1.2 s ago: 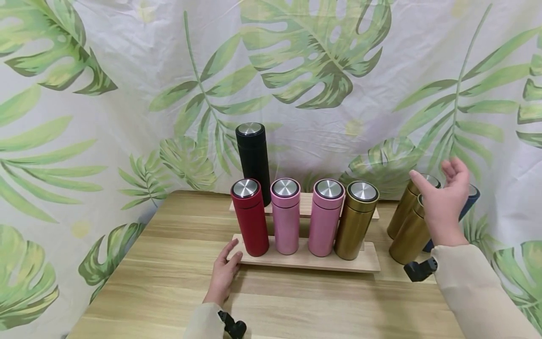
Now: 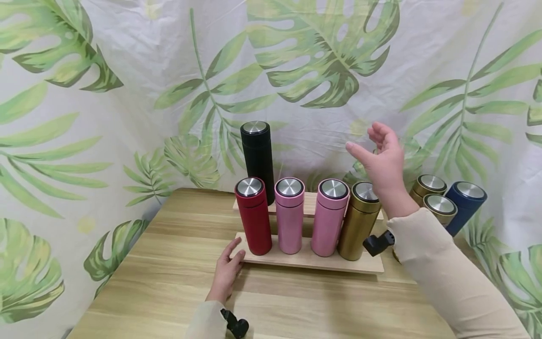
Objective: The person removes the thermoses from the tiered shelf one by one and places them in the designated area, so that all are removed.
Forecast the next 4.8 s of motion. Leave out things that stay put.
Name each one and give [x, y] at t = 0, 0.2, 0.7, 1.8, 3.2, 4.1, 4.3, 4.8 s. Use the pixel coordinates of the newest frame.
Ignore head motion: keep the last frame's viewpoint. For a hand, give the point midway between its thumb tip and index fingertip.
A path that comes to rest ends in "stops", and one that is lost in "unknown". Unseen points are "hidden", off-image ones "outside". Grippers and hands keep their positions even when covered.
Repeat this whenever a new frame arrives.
black thermos: [258, 158] [258, 158] [258, 158] [258, 158] [259, 160] [263, 158] [266, 155] [278, 147]
right hand: [349, 133] [337, 134] [307, 133] [264, 132] [249, 145] [256, 140] [260, 136] [271, 127]

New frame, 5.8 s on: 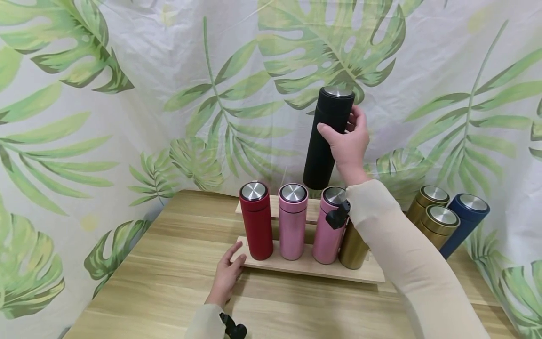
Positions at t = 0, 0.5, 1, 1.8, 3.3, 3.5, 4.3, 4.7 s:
black thermos: [327, 138] [353, 135] [384, 133] [427, 137] [512, 190] [515, 200] [513, 229] [504, 241]
right hand: [323, 114] [350, 110] [381, 107] [429, 111] [530, 157] [529, 178] [536, 210] [518, 224]

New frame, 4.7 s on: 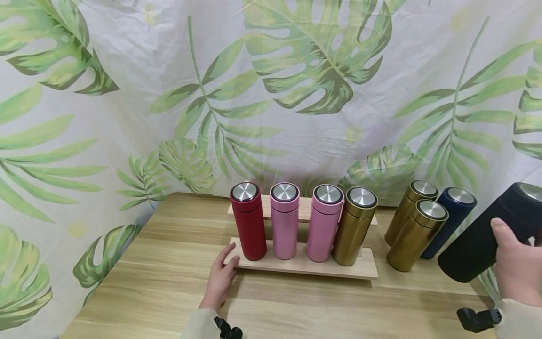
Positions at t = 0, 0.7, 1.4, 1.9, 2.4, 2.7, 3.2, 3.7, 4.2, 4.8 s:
black thermos: [491, 234] [471, 251] [458, 252] [452, 248] stops
left hand: [228, 247] [228, 247] [228, 247] [228, 248] [228, 247] [228, 247] [214, 234] [217, 201] [234, 193] [239, 193]
right hand: [504, 216] [475, 232] [457, 235] [449, 232] [449, 233] [450, 234] [479, 218] [404, 238] [362, 252] [355, 258]

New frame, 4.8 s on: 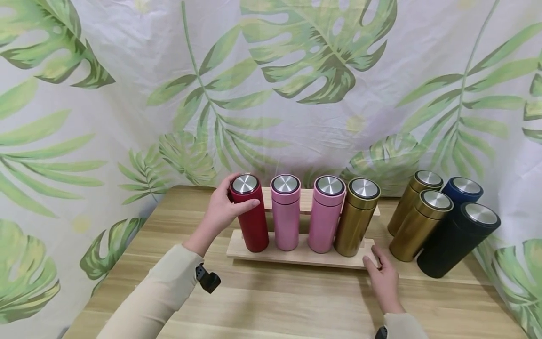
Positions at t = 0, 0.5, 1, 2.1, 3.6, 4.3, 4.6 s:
red thermos: [251, 213] [248, 213] [230, 206] [199, 193] [209, 192] [213, 192] [213, 191]
left hand: [240, 186] [237, 186] [217, 178] [183, 170] [193, 170] stops

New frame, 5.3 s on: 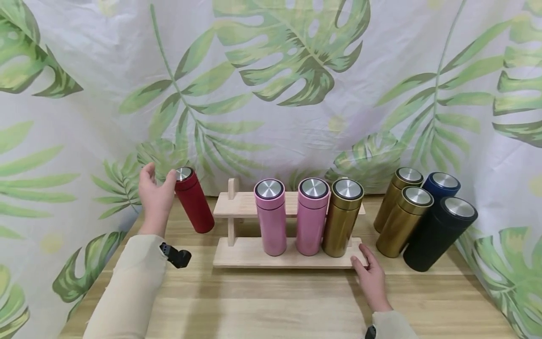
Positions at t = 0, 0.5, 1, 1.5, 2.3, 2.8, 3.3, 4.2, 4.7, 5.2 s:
pink thermos: [272, 218] [272, 218] [272, 218] [272, 218] [272, 218] [269, 225] [255, 225] [202, 220] [175, 222] [160, 224]
left hand: [156, 165] [190, 156] [235, 176] [258, 192] [264, 200] [262, 206] [247, 207] [189, 202] [161, 204] [145, 209]

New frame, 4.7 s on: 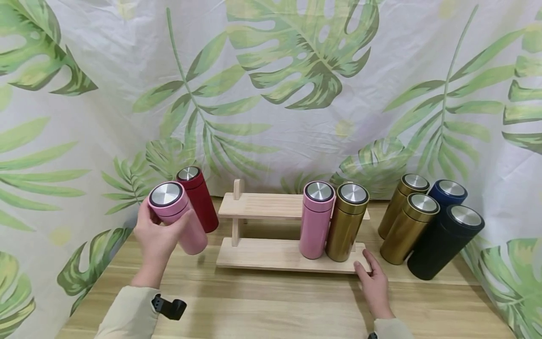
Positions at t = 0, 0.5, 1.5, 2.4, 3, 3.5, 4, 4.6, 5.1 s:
pink thermos: [181, 219] [167, 221] [169, 217] [176, 208] stops
left hand: [168, 202] [153, 206] [152, 206] [158, 190] [144, 179] [162, 164] [206, 175] [266, 193] [299, 200]

